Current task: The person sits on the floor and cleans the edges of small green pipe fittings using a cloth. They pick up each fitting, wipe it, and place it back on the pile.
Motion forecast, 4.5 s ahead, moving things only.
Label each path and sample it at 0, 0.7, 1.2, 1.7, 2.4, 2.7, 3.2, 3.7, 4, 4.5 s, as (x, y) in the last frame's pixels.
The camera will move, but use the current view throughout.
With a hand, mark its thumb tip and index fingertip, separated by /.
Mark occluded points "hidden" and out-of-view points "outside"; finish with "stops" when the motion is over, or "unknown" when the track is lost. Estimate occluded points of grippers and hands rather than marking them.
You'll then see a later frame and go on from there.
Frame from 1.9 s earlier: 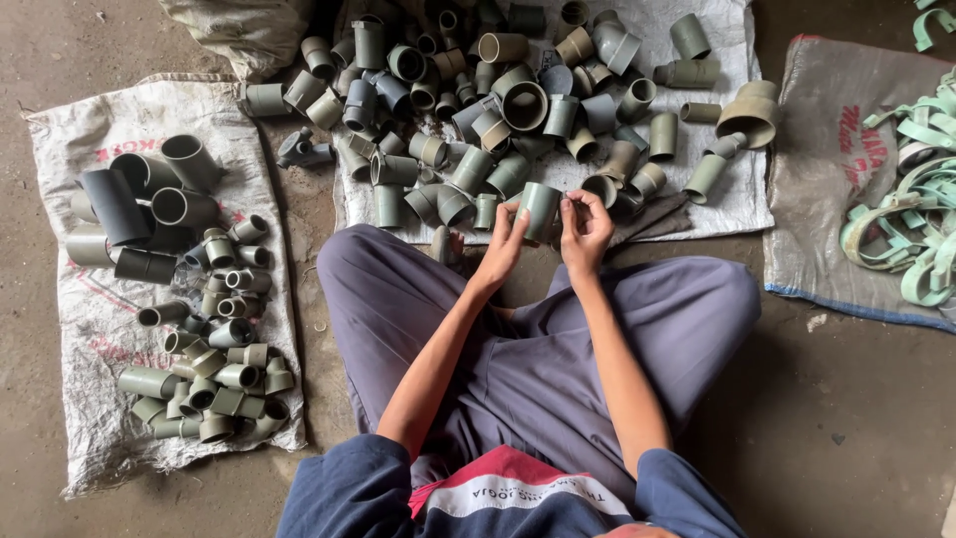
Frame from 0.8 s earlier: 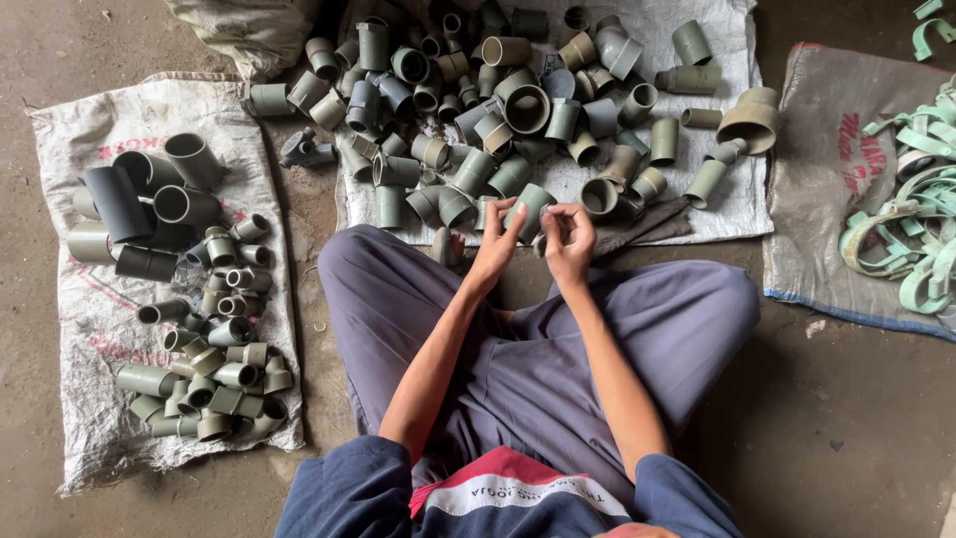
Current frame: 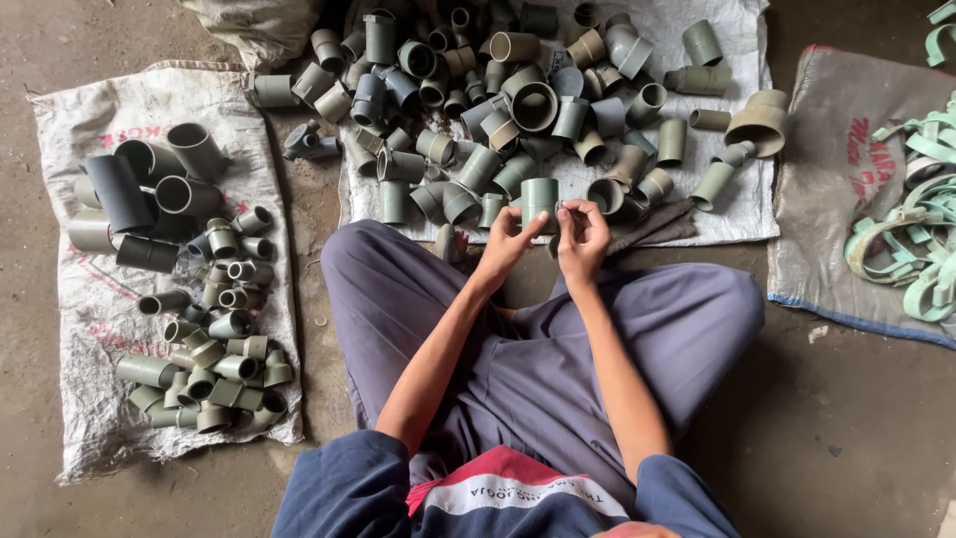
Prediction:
small gray cloth: (556, 239) (538, 247) (550, 245) (542, 244) (575, 239) (566, 240) (564, 231) (554, 234) (546, 249) (543, 238)
left hand: (546, 214)/(530, 216) (526, 202)/(534, 207) (561, 221)/(526, 182) (533, 204)/(533, 205) (552, 220)/(550, 214) (544, 209)/(551, 187) (527, 204)/(504, 168) (523, 198)/(483, 173) (526, 198)/(497, 172) (539, 194)/(510, 172)
right hand: (564, 206)/(565, 206) (551, 213)/(553, 213) (563, 204)/(562, 202) (562, 209)/(562, 208) (586, 193)/(582, 193) (582, 201)/(582, 197) (556, 223)/(553, 217) (543, 220)/(535, 224) (545, 231)/(544, 222) (539, 229)/(529, 229)

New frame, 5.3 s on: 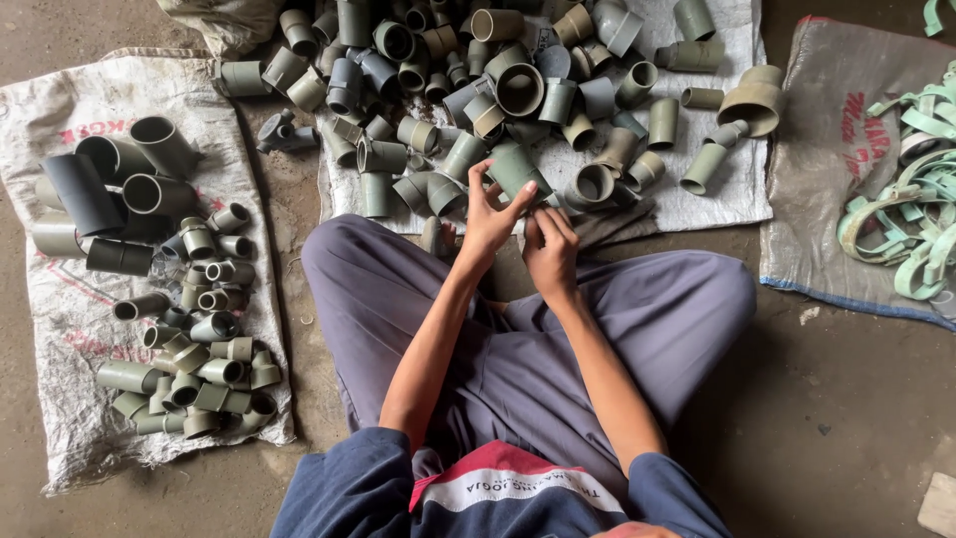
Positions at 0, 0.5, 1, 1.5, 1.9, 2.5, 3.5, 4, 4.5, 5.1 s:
green pipe coupling: (518, 175) (519, 174) (521, 188) (518, 186) (502, 187) (499, 191) (511, 187) (515, 188) stops
small gray cloth: (535, 220) (540, 234) (536, 241) (546, 217) (531, 223) (528, 225) (541, 244) (552, 228) (536, 229) (529, 235)
left hand: (532, 187)/(495, 159) (524, 194)/(504, 171) (535, 197)/(506, 183) (524, 188)/(503, 183) (505, 178)/(493, 180) (509, 187)/(483, 186) (519, 187)/(485, 172) (521, 193)/(483, 141) (510, 183)/(499, 170) (538, 197)/(515, 174)
right hand: (535, 213)/(524, 215) (554, 206)/(555, 193) (536, 220)/(532, 211) (549, 207)/(539, 210) (544, 204)/(530, 200) (532, 203)/(524, 207) (534, 222)/(531, 215) (562, 197)/(557, 188) (532, 213)/(525, 225) (546, 211)/(533, 214)

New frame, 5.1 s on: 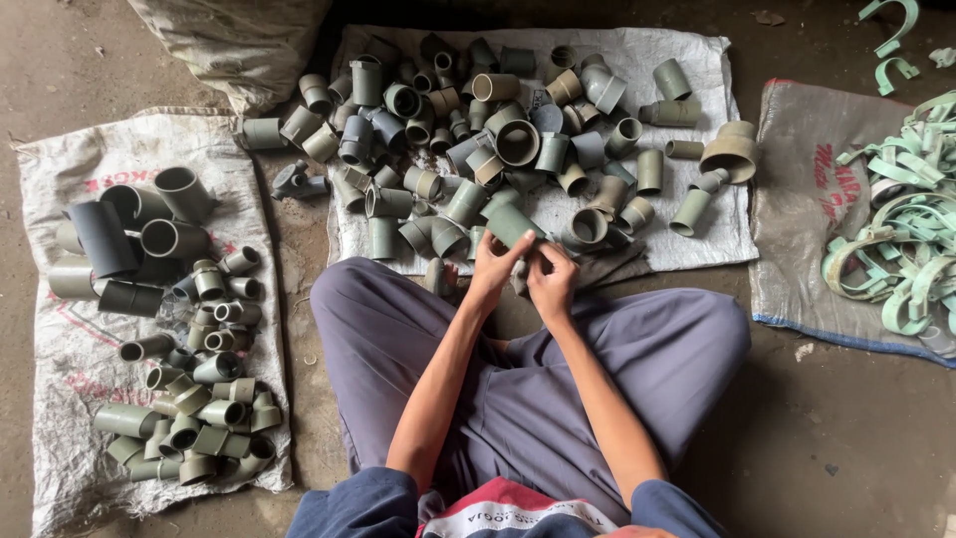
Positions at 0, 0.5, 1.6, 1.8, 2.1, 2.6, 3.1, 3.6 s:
green pipe coupling: (514, 229) (519, 221) (503, 223) (509, 222) (524, 229) (508, 231) (513, 229) (481, 244)
left hand: (530, 235)/(509, 215) (529, 240)/(492, 197) (514, 221)/(477, 207) (516, 237)/(475, 200) (527, 248)/(482, 193) (525, 236)/(489, 201) (526, 232)/(494, 208) (498, 271)/(464, 213)
right hand: (538, 248)/(526, 250) (532, 250)/(533, 242) (529, 242)/(521, 238) (533, 244)/(522, 247) (526, 256)/(521, 238) (522, 257)/(514, 259) (530, 252)/(522, 253) (517, 265)/(490, 244)

